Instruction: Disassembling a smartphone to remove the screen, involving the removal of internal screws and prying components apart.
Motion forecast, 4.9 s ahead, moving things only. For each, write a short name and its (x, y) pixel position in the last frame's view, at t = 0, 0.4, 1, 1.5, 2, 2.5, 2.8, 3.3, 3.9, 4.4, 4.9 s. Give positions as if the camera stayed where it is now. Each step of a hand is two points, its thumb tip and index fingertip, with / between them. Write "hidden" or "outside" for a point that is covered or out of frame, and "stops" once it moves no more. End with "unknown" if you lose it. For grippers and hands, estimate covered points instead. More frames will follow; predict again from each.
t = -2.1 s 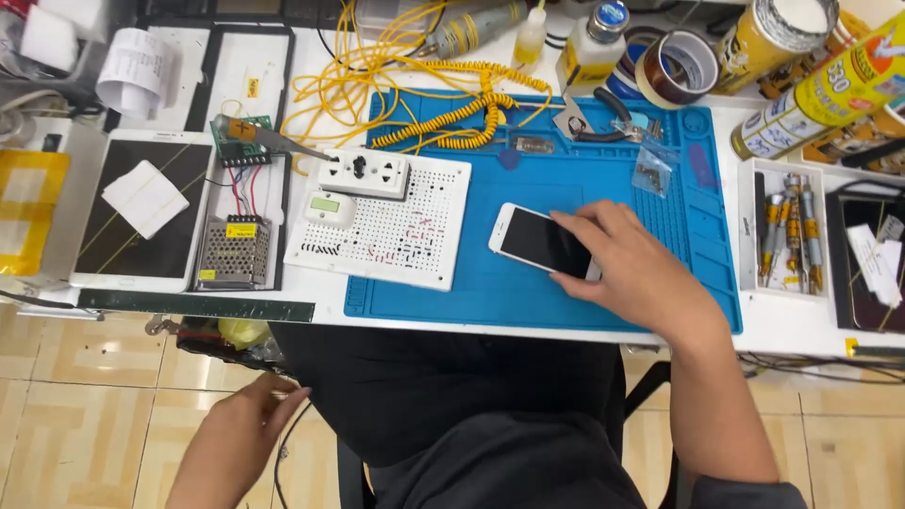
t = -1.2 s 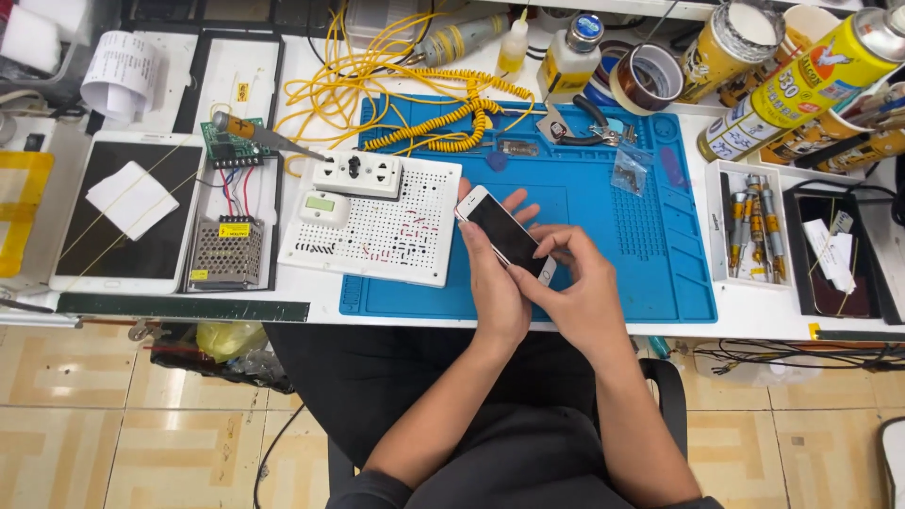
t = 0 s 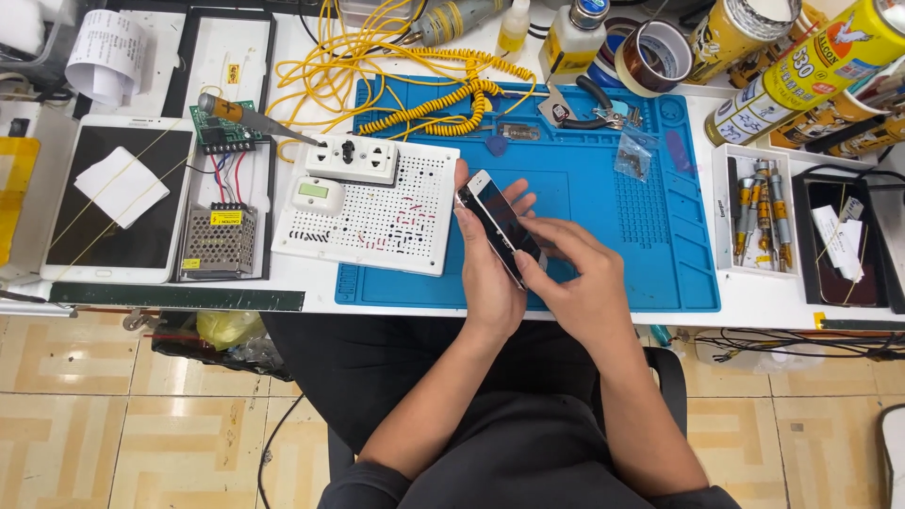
white smartphone: (499, 228) (509, 230) (508, 235) (523, 236) (570, 248) (571, 241) (570, 237) (573, 247) (545, 256) (538, 252) (536, 248)
left hand: (452, 213)/(463, 171) (477, 210)/(475, 165) (472, 209)/(478, 164) (491, 220)/(498, 179) (533, 286)/(562, 192) (515, 271)/(552, 208) (519, 269)/(554, 201) (517, 269)/(539, 203) (508, 280)/(515, 221) stops
right hand: (515, 251)/(521, 221) (515, 264)/(525, 212) (530, 256)/(531, 212) (522, 283)/(529, 214) (582, 289)/(563, 223) (576, 272)/(574, 189) (549, 262)/(566, 168) (606, 299)/(646, 241) (624, 287)/(630, 256) (786, 226)/(793, 212) (765, 235)/(786, 212)

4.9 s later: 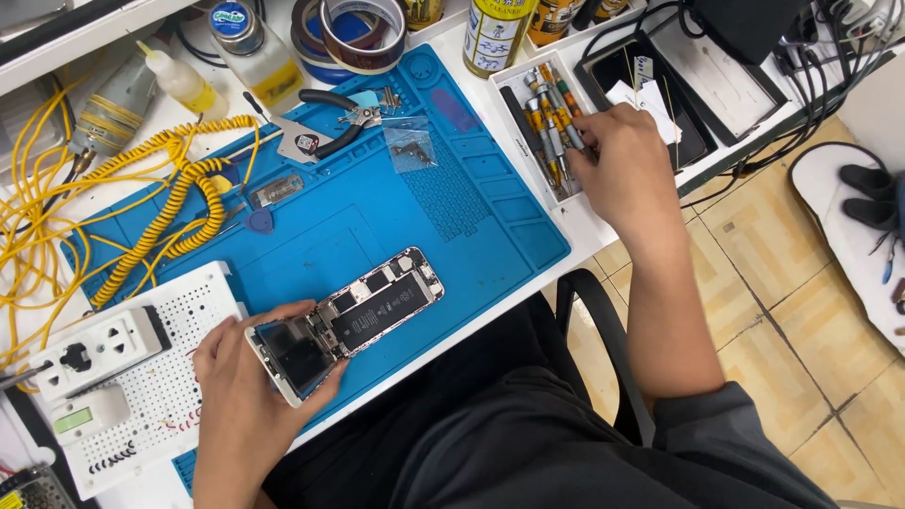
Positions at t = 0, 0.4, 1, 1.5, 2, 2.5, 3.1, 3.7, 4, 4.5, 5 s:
orange precision screwdriver with silver cap: hidden hidden hidden hidden (630, 68) (403, 244) (398, 240) (387, 273) (384, 266) (378, 270) (381, 253)
right hand: (571, 153)/(578, 117) (570, 143)/(565, 126) (592, 137)/(570, 114) (561, 147)/(580, 119) (605, 124)/(609, 107) (386, 270)/(399, 218) (389, 258)/(393, 214) (391, 270)/(384, 261) (388, 285)/(389, 247) (391, 279)/(376, 248) (390, 269)/(375, 231)

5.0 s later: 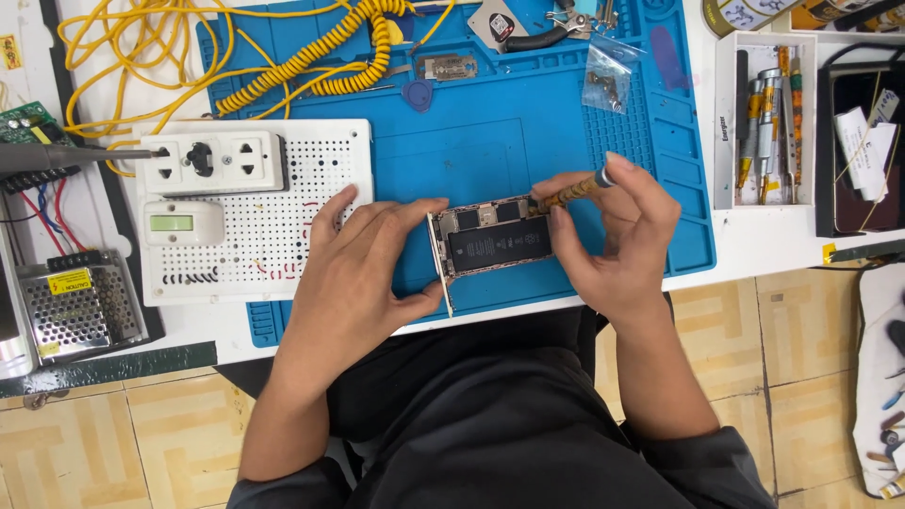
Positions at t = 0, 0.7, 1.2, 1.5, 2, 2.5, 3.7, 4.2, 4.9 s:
orange precision screwdriver with silver cap: (577, 189) (598, 185) (728, 243) (687, 237) (674, 221) (684, 223) (576, 179) (552, 189) (549, 195)
right hand: (559, 209)/(607, 164) (559, 207)/(642, 161) (674, 215)/(692, 191) (651, 207)/(645, 187) (647, 203)/(632, 175) (651, 205)/(645, 190) (548, 193)/(609, 157) (533, 205)/(567, 169) (528, 211)/(550, 179)

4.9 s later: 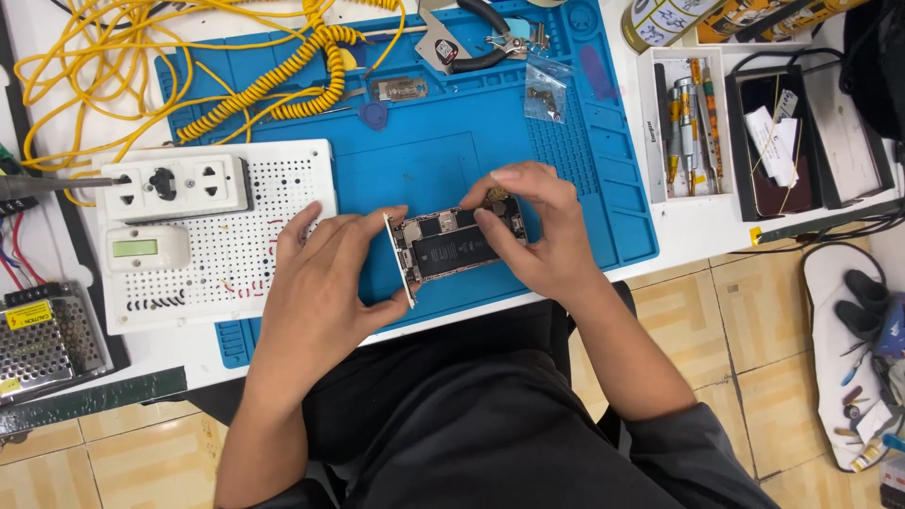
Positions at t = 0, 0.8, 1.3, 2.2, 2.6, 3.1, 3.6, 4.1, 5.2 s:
orange precision screwdriver with silver cap: (496, 195) (497, 183) (513, 178) (677, 105) (663, 97) (652, 86) (649, 94) (722, 125) (681, 138)
right hand: (481, 212)/(494, 179) (492, 200)/(514, 155) (495, 201)/(536, 152) (640, 111)/(620, 127) (630, 105)/(614, 120) (617, 99)/(598, 118) (617, 108)/(590, 129) (703, 133)/(749, 186) (495, 239)/(474, 214)

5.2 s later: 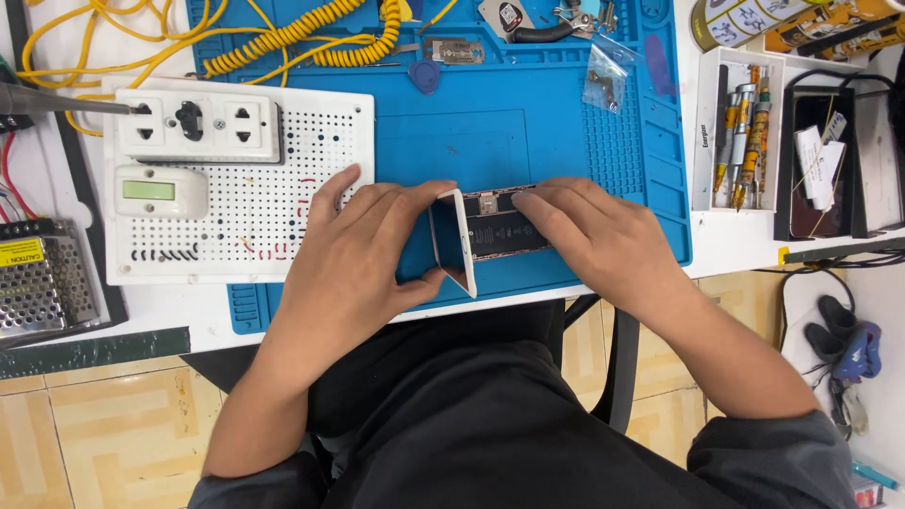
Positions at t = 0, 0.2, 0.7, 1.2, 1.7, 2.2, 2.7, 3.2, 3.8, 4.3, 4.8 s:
white smartphone: (495, 225) (497, 225) (495, 225) (494, 225) (493, 226) (495, 224) (502, 222) (505, 223) (507, 220) (500, 212) (496, 202)
left hand: (444, 269)/(445, 187) (444, 270)/(445, 189) (444, 269)/(444, 190) (444, 269)/(444, 190) (444, 268)/(444, 190) (444, 272)/(443, 190) (443, 269)/(447, 190) (444, 268)/(445, 191) (446, 268)/(449, 188) (449, 250)/(447, 182) (454, 241)/(447, 178)
right hand: (536, 226)/(523, 198) (536, 225)/(524, 198) (531, 227)/(523, 204) (541, 232)/(526, 194) (536, 224)/(513, 209) (506, 232)/(499, 220) (627, 154)/(638, 145) (652, 131)/(651, 142) (654, 170)/(654, 173) (538, 202)/(540, 198) (532, 197)/(529, 194)

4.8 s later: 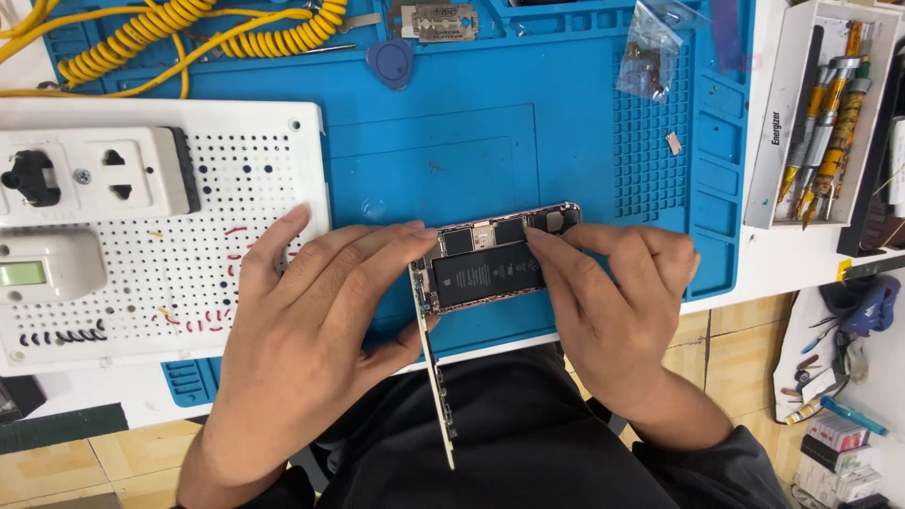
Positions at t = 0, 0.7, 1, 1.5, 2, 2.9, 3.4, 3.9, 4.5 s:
white smartphone: (489, 262) (487, 259) (488, 257) (488, 260) (493, 260) (484, 272) (492, 283) (487, 281) (498, 289)
left hand: (435, 308)/(421, 236) (432, 303)/(423, 233) (433, 307)/(424, 235) (437, 305)/(426, 236) (443, 304)/(426, 237) (441, 318)/(427, 244) (452, 329)/(441, 255) (449, 328)/(443, 253) (458, 338)/(442, 264)
right hand: (538, 233)/(534, 233) (535, 232)/(543, 223) (557, 231)/(567, 217) (542, 243)/(550, 233) (546, 244)/(555, 234) outside outside (869, 154)/(865, 120) (802, 134)/(807, 156)

